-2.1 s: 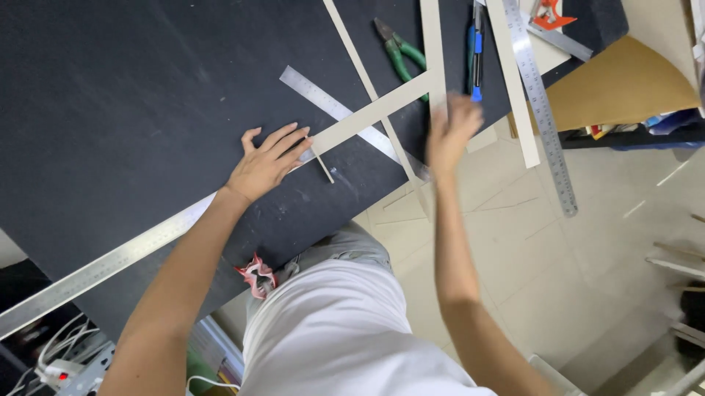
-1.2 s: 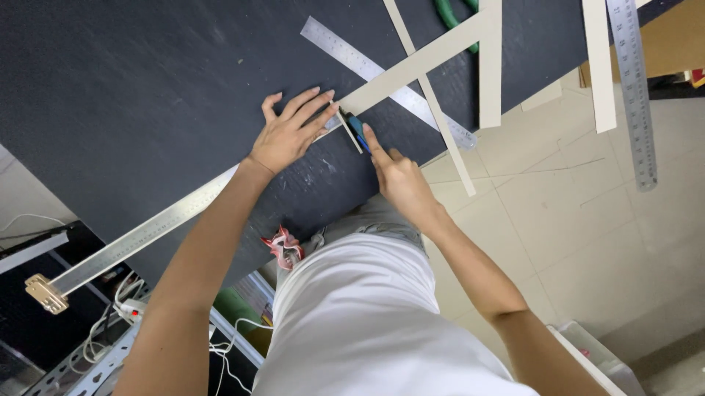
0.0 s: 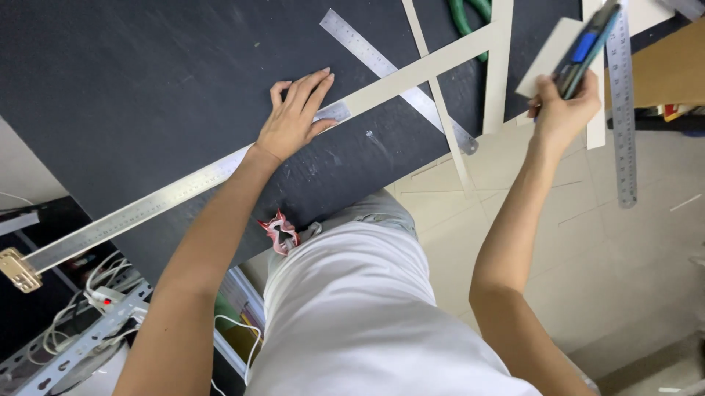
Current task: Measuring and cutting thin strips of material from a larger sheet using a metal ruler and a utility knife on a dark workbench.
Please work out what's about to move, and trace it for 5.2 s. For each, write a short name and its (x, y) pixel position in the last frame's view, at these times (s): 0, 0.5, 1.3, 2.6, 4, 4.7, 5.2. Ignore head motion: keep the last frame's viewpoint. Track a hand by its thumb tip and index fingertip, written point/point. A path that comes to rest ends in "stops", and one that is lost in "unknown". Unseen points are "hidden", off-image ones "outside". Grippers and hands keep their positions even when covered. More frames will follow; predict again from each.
blue and black utility knife: (584, 52) (524, 68) (590, 47) (615, 109) outside outside outside
long steel ruler with wooden stop: (182, 190) (178, 187) (175, 191) (154, 211) (175, 209) stops
long cream strip: (275, 143) (264, 146) (264, 146) (235, 167) (251, 162) stops
medium cream strip: (498, 61) (501, 11) (535, 3) outside stops
medium cream strip: (595, 93) (595, 93) (595, 93) (533, 10) (404, 77) (399, 77) (392, 79)
left hand: (335, 120)/(330, 78) (339, 134)/(338, 101) (337, 128)/(335, 105) (322, 156)/(316, 144) (306, 137)/(316, 127) stops
right hand: (543, 77)/(559, 69) (486, 95)/(513, 91) (547, 74)/(574, 66) (578, 130)/(598, 112) (536, 2)/outside stops

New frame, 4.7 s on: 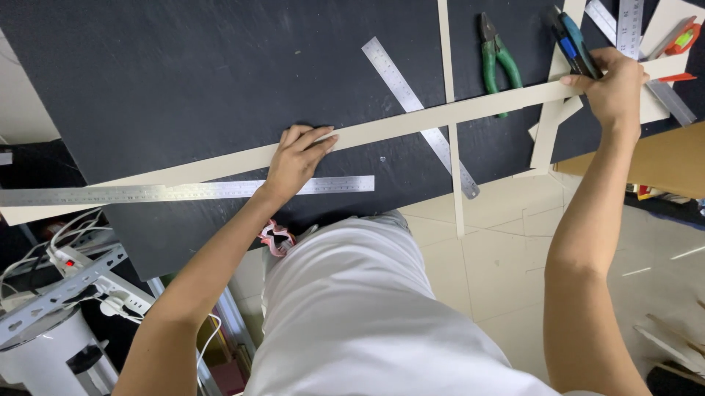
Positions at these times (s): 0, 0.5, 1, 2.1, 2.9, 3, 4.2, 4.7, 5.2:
blue and black utility knife: (575, 46) (571, 44) outside (329, 160) (431, 99) (464, 88) (451, 145) (458, 137) (321, 132)
long steel ruler with wooden stop: (182, 191) (182, 191) (182, 191) (162, 198) (209, 115) (238, 73) (493, 50) stops
long cream strip: (264, 157) (261, 158) (266, 156) (283, 148) (272, 161) (271, 160) (185, 175) (155, 170) (148, 161)
medium cream strip: (430, 118) (424, 118) (513, 43) (598, 126) stops
short steel ruler: (421, 118) (421, 118) (421, 118) (421, 118) (421, 118) (421, 118) (421, 118) (417, 108) (259, 116)
left hand: (330, 147)/(337, 139) (325, 145)/(337, 138) (340, 161)/(346, 148) (179, 139)/(166, 117) (266, 172)/(232, 146) (282, 182)/(282, 147) (255, 175)/(265, 164) (204, 143)/(206, 131) (228, 134)/(228, 116)
right hand: (559, 78)/(583, 62) (557, 77)/(580, 60) (679, 107)/outside (330, 191)/(345, 176) (399, 141)/(420, 125) (424, 126)/(447, 111) (424, 159)/(450, 149) (431, 165)/(452, 159) (297, 163)/(308, 155)

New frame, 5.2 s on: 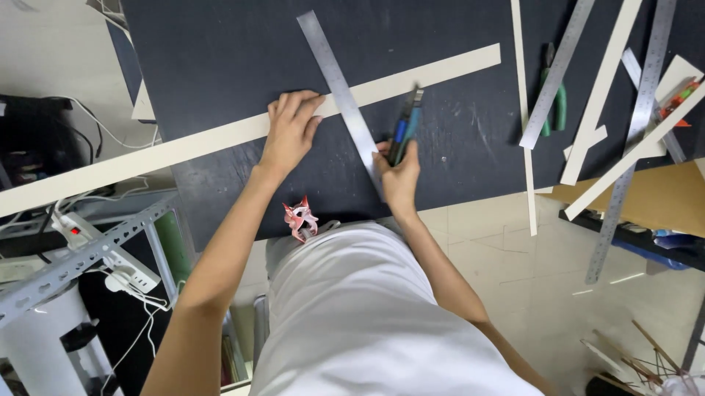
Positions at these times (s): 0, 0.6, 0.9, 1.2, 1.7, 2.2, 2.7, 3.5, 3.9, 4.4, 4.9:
blue and black utility knife: (405, 128) (378, 119) (379, 121) (379, 121) (382, 119) (386, 119) (384, 121) (382, 116) (380, 117) (381, 99) (387, 133)
long cream strip: (237, 132) (255, 124) (256, 125) (256, 124) (266, 122) (270, 121) (269, 121) (269, 121) stops
short steel ruler: (345, 105) (342, 103) (344, 103) (357, 102) (361, 98) stops
left hand: (319, 117)/(325, 100) (340, 122)/(330, 67) (343, 122)/(331, 66) (355, 121)/(346, 63) (363, 119)/(351, 63) (361, 121)/(351, 63) (361, 121)/(350, 63) (361, 122)/(352, 64) (360, 122)/(349, 66) (348, 103)/(353, 67) (344, 102)/(352, 67)
right hand: (375, 153)/(389, 148) (383, 150)/(385, 118) (385, 150)/(386, 119) (387, 150)/(386, 117) (399, 158)/(385, 117) (395, 144)/(392, 111) (395, 159)/(381, 116) (401, 158)/(385, 114) (401, 156)/(384, 115) (389, 128)/(388, 93) (400, 159)/(392, 127)

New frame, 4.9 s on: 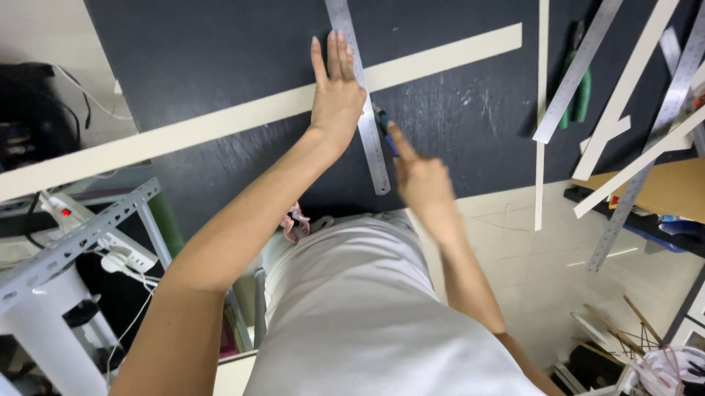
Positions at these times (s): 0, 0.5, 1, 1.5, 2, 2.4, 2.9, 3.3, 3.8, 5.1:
blue and black utility knife: (387, 131) (376, 100) (373, 100) (372, 92) (388, 123) (374, 100) (389, 121) (447, 84) (426, 57) (377, 108)
long cream strip: (251, 113) (252, 114) (252, 116) (250, 114) (246, 116) (250, 118) (225, 66) (219, 75) (244, 104) (259, 100)
left hand: (341, 90)/(350, 51) (339, 91)/(349, 51) (343, 92)/(348, 51) (348, 89)/(350, 48) (347, 94)/(351, 51) (348, 93)/(350, 53) (360, 118)/(354, 56) (354, 118)/(352, 57) (356, 106)/(345, 77) (364, 109)/(356, 58)
right hand: (399, 160)/(392, 125) (385, 129)/(381, 91) (382, 132)/(378, 94) (385, 121)/(378, 81) (405, 153)/(396, 115) (398, 142)/(377, 96) (395, 149)/(402, 108) (417, 111)/(448, 112) (421, 85)/(423, 93) (390, 163)/(381, 109)

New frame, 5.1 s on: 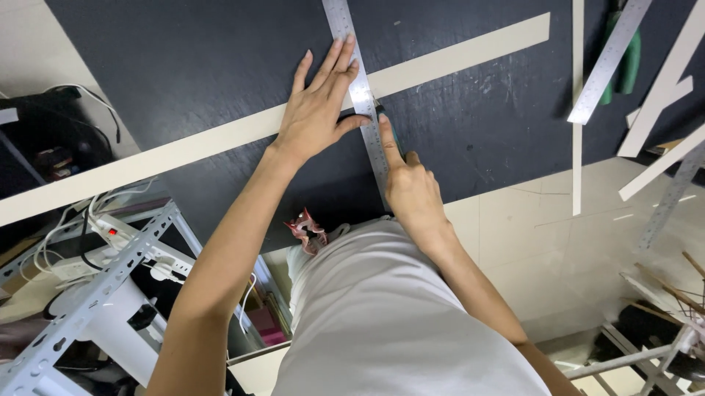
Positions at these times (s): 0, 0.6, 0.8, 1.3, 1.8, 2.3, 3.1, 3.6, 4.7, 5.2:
blue and black utility knife: (382, 119) (387, 103) (376, 100) (388, 108) (382, 117) (374, 95) (380, 100) (389, 143) (450, 134) (455, 144)
long cream strip: (259, 125) (254, 127) (253, 127) (250, 128) (245, 130) (244, 131) (271, 122) (270, 124) (179, 166) (170, 206)
short steel ruler: (362, 101) (363, 103) (363, 102) (363, 104) (362, 102) (360, 103) (361, 103) (360, 105) (357, 125) (386, 92)
left hand: (369, 119)/(354, 67) (367, 120)/(354, 67) (367, 119)/(353, 66) (366, 118)/(354, 68) (366, 120)/(355, 64) (367, 120)/(354, 67) (370, 117)/(357, 64) (369, 119)/(357, 66) (203, 112)/(143, 81) (95, 217)/(91, 238)
right hand: (401, 174)/(386, 120) (393, 138)/(396, 91) (395, 147)/(381, 96) (395, 142)/(394, 97) (404, 167)/(384, 118) (396, 152)/(377, 96) (405, 155)/(385, 94) (412, 193)/(386, 137) (444, 158)/(466, 115) (358, 205)/(365, 172)

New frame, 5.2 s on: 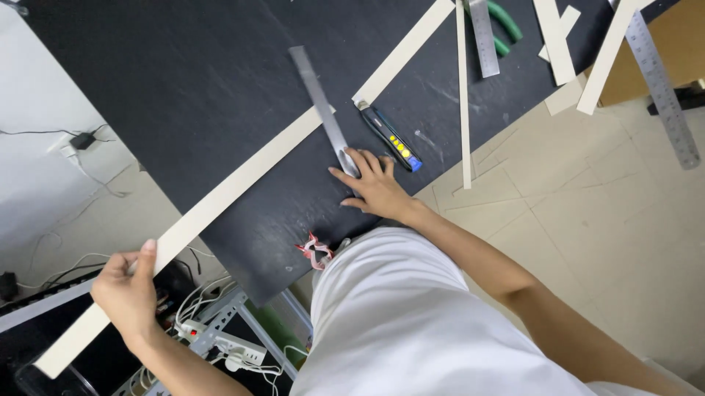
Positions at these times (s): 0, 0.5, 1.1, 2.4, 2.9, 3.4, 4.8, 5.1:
long cream strip: (193, 223) (110, 181) (265, 140) (279, 129) (279, 129) (279, 129) (121, 43) outside
short steel ruler: (324, 112) (352, 114) stops
wide cream board strip: hidden hidden hidden (541, 151) hidden hidden (429, 134) (314, 155)
left hand: (150, 243)/(150, 263) (206, 262)/(190, 257) (314, 205)/(263, 189) (487, 100)/(472, 79) (486, 95)/(471, 75) (477, 96)/(470, 75) (129, 72)/(86, 54) (181, 73)/(125, 37)
right hand: (343, 203)/(332, 171) (414, 171)/(414, 151) (474, 179)/(489, 158) (589, 205)/(595, 202) unknown

